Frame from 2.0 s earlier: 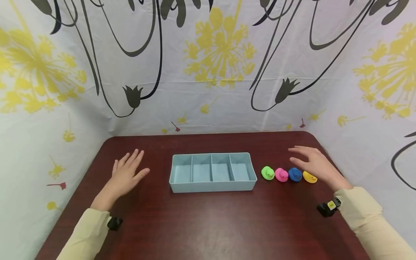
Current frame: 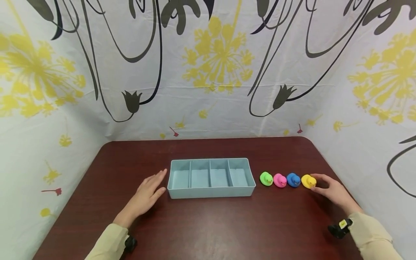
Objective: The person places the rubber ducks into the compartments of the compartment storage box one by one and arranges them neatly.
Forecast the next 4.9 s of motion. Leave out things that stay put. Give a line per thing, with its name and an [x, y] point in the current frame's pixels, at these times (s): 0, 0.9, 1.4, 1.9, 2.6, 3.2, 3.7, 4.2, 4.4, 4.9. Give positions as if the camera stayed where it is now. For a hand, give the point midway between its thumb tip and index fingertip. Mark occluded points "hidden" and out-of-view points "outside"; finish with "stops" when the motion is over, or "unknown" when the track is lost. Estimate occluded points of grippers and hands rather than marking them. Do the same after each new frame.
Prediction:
yellow rubber duck: [309, 181] [309, 182] [312, 180] [311, 177] [305, 173] [302, 173] [298, 171] [294, 171] [292, 170] [287, 170]
right hand: [314, 182] [315, 183] [318, 181] [317, 178] [311, 173] [308, 173] [304, 171] [300, 171] [299, 171] [293, 170]

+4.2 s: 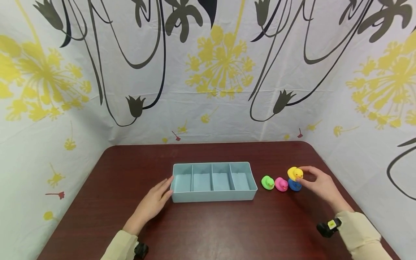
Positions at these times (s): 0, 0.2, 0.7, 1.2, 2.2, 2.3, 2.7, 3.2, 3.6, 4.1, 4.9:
yellow rubber duck: [295, 173] [293, 173] [288, 172] [280, 172] [261, 171] [258, 171] [252, 171] [245, 174] [239, 173] [231, 171] [214, 166]
right hand: [301, 174] [300, 174] [294, 173] [287, 173] [267, 171] [265, 171] [258, 172] [250, 174] [244, 174] [236, 172] [219, 166]

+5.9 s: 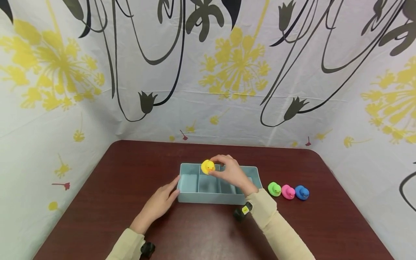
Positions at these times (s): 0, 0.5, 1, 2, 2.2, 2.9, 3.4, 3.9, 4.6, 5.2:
yellow rubber duck: [208, 167] [196, 172] [190, 177] [188, 180] stops
right hand: [212, 168] [200, 172] [193, 178] [191, 180] [191, 180] [193, 182] [194, 181] [194, 178] [199, 175] [206, 174]

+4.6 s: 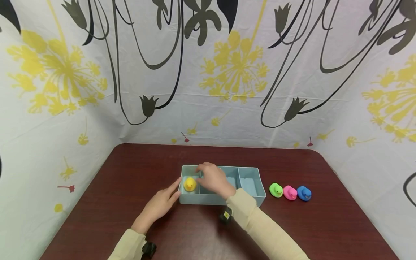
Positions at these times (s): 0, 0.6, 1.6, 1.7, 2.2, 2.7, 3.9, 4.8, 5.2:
right hand: [199, 176] [206, 175] [218, 171] [219, 170] [225, 170] [232, 171] [249, 172] [265, 174] [277, 176]

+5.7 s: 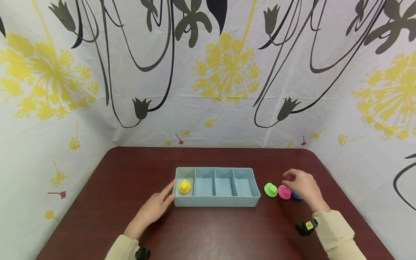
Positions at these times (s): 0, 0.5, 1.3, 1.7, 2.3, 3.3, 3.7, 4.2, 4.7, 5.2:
blue rubber duck: [296, 195] [296, 195] [296, 195] [298, 193] [298, 192] [298, 189] [296, 187] [292, 186] [288, 184] [283, 184]
right hand: [286, 181] [299, 185] [304, 193] [304, 195] [302, 195] [304, 190] [303, 188] [298, 186] [294, 185] [290, 184]

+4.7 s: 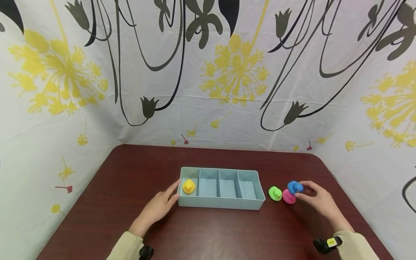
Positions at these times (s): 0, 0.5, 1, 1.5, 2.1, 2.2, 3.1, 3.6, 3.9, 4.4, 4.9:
blue rubber duck: [295, 188] [291, 187] [286, 187] [280, 184] [272, 182] [271, 181] [260, 177] [256, 176] [253, 175] [247, 174] [239, 175]
right hand: [300, 189] [296, 188] [291, 188] [285, 187] [277, 183] [277, 183] [265, 179] [260, 178] [257, 176] [251, 177] [243, 178]

